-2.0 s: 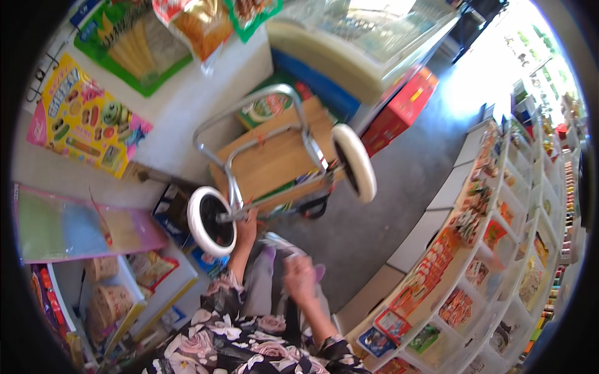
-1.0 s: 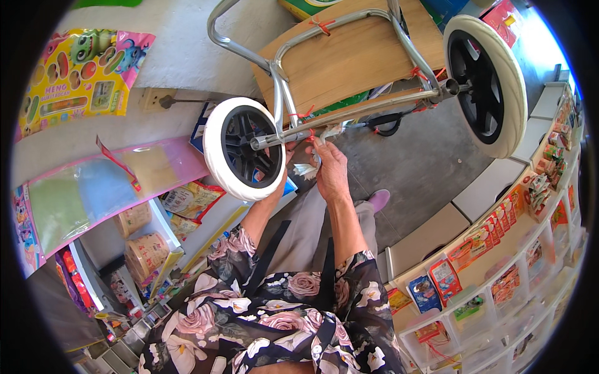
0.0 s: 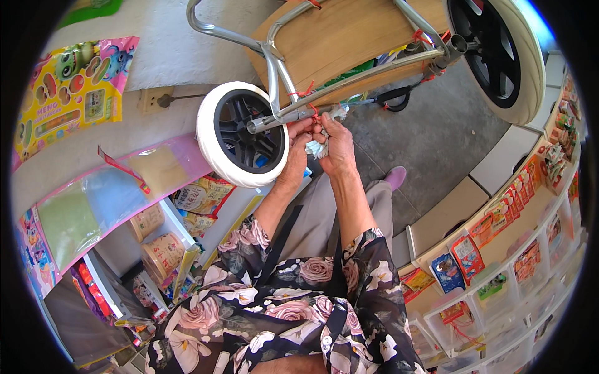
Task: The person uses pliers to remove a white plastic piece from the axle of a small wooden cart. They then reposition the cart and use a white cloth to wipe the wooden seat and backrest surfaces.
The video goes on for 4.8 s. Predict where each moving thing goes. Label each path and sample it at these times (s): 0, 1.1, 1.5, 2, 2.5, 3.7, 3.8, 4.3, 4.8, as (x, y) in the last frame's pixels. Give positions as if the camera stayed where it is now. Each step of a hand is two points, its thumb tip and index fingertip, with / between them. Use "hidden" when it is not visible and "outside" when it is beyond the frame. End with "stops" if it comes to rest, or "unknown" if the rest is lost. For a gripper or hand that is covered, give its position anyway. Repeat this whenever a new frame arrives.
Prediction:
white frayed plastic strip: (325, 134) (356, 169) (381, 194) (424, 226) hidden (355, 214) (356, 208) (335, 166) (338, 144)
green-handled pliers: (492, 286) (492, 286) (492, 286) (492, 286) (496, 275) (487, 293) (493, 297) (452, 264) (387, 216)
left hand: (310, 133)/(314, 121) (347, 157)/(357, 164) (378, 196)/(369, 205) (412, 222)/(412, 218) (369, 193)/(363, 190) (350, 216)/(347, 215) (348, 210)/(346, 209) (332, 166)/(332, 164) (333, 152)/(336, 149)
right hand: (326, 113)/(321, 117) (349, 212)/(348, 208) (371, 214)/(370, 200) (452, 249)/(447, 246) (496, 264)/(493, 266) (490, 286)/(491, 282) (491, 292)/(493, 287) (442, 286)/(446, 257) (389, 261)/(373, 229)

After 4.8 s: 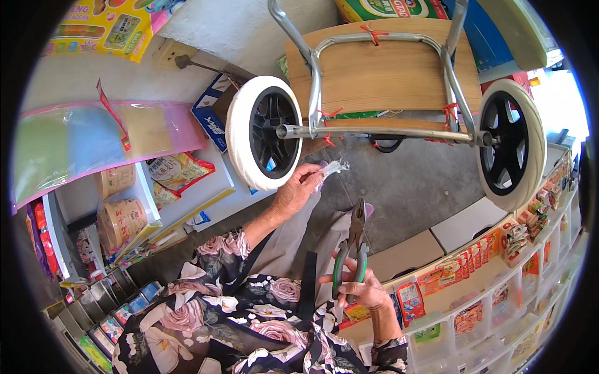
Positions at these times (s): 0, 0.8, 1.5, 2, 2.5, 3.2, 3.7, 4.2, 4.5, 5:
white frayed plastic strip: (329, 169) (333, 163) (311, 153) (303, 146) (318, 176) (309, 158) (313, 148) (310, 152) (308, 155) hidden
green-handled pliers: (354, 248) (356, 203) (351, 200) (359, 210) (358, 204) (348, 196) (340, 182) stops
left hand: (323, 175)/(325, 172) (323, 163)/(328, 161) (301, 140)/(310, 142) (296, 137)/(300, 141) (307, 165)/(312, 165) (301, 162)/(305, 159) (305, 157)/(306, 151) (302, 158)/(302, 147) (299, 156)/(301, 149) (304, 157)/(304, 148)
right hand: (346, 288)/(336, 256) (362, 250)/(347, 218) (366, 239)/(355, 209) (369, 249)/(360, 224) (364, 249)/(357, 219) (368, 236)/(363, 201) (371, 220)/(364, 182) stops

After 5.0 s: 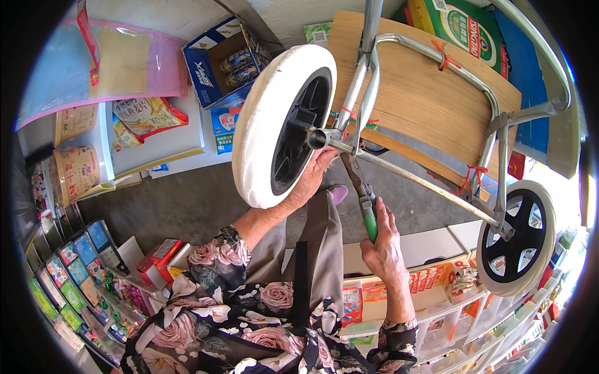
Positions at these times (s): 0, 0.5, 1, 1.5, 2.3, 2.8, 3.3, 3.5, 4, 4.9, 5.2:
green-handled pliers: (362, 194) (364, 202) (356, 212) (354, 211) (348, 215) (347, 217) (344, 215) (342, 214) (342, 212) (343, 208) (339, 206)
left hand: (331, 154)/(333, 143) (323, 162)/(330, 146) (320, 163)/(328, 153) (321, 156)/(329, 147) (320, 159)/(319, 152) (322, 160)/(317, 154) (320, 160)/(315, 154) (326, 163)/(318, 153) (321, 161)/(315, 156) (328, 156)/(334, 146) (322, 155)/(326, 146)
right hand: (375, 240)/(382, 198) (370, 250)/(372, 215) (363, 265)/(351, 235) (364, 266)/(349, 229) (358, 278)/(339, 238) (360, 276)/(335, 231) (350, 270)/(334, 229) (347, 271)/(331, 229) (346, 270)/(330, 225) (344, 258)/(334, 220) (336, 256)/(328, 221)

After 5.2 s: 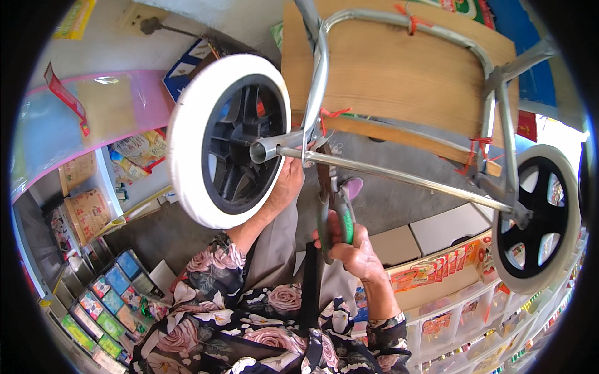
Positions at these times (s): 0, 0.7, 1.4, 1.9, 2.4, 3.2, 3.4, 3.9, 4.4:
green-handled pliers: (331, 201) (327, 182) (337, 190) (336, 195) (340, 197) (344, 201) (344, 203) (344, 192) (343, 191)
left hand: (302, 154)/(306, 144) (302, 138)/(306, 130) (327, 150)/(324, 139) (329, 154)/(330, 150) (332, 171)/(331, 167) (361, 181)/(371, 170) (362, 180)/(367, 173) (362, 171)/(367, 165) (357, 172)/(359, 168)
right hand: (334, 252)/(323, 218) (327, 232)/(319, 214) (336, 227)/(333, 216) (336, 230)/(327, 213) (338, 235)/(332, 215) (351, 242)/(329, 222) (354, 243)/(325, 223) (332, 231)/(367, 203) (340, 223)/(365, 203)

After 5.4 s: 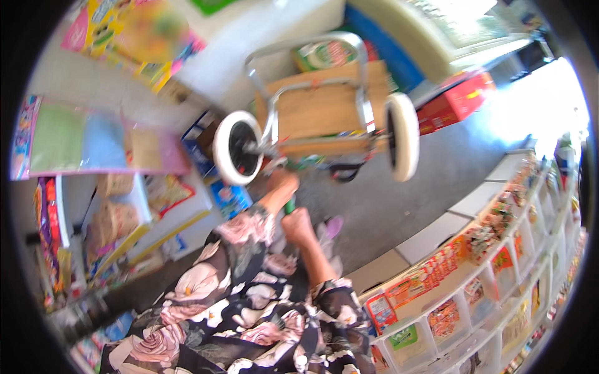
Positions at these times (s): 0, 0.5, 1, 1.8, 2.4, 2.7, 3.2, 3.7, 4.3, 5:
white frayed plastic strip: hidden hidden (283, 169) (278, 166) (274, 159) (280, 164) (285, 170) (270, 205) (254, 161) (233, 96)
green-handled pliers: (289, 198) (287, 191) (300, 195) (298, 196) (289, 185) (296, 193) (314, 215) (309, 215) (291, 217) (282, 230)
left hand: (291, 179)/(287, 180) (289, 177)/(292, 178) (307, 180)/(312, 180) (305, 179)/(299, 184) (277, 166)/(275, 166) (277, 173)/(278, 168) (278, 184)/(278, 179) (262, 211)/(267, 198) (238, 180)/(239, 176) (239, 161)/(237, 140)
right hand: (287, 219)/(286, 220) (289, 211)/(292, 215) (303, 220)/(305, 221) (294, 220)/(290, 217) (288, 219)/(290, 215) (296, 222)/(292, 220) (314, 247)/(311, 237) (305, 249)/(302, 229) (281, 248)/(284, 233) (265, 248)/(267, 237)

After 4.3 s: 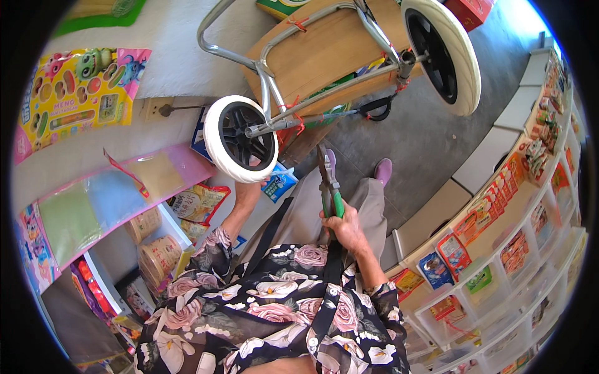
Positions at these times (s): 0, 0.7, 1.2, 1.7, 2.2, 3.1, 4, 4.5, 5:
white frayed plastic strip: (267, 140) (209, 85) (235, 69) (250, 68) (247, 72) (243, 67) (311, 140) (333, 139) (330, 140)
green-handled pliers: (328, 185) (325, 202) (282, 197) (293, 171) (299, 177) (291, 175) (332, 169) (333, 157) (332, 158)
left hand: (260, 165)/(259, 160) (249, 146)/(237, 126) (261, 135)/(247, 107) (271, 136)/(256, 102) (278, 138)/(260, 97) (286, 142)/(269, 87) (300, 155)/(313, 153) (323, 156)/(337, 146) (320, 155)/(334, 146)
right hand: (328, 224)/(327, 204) (311, 228)/(311, 213) (273, 228)/(264, 202) (278, 193)/(277, 173) (286, 200)/(283, 183) (296, 214)/(267, 181) (347, 210)/(357, 170) (344, 199)/(360, 160) (339, 196)/(357, 160)

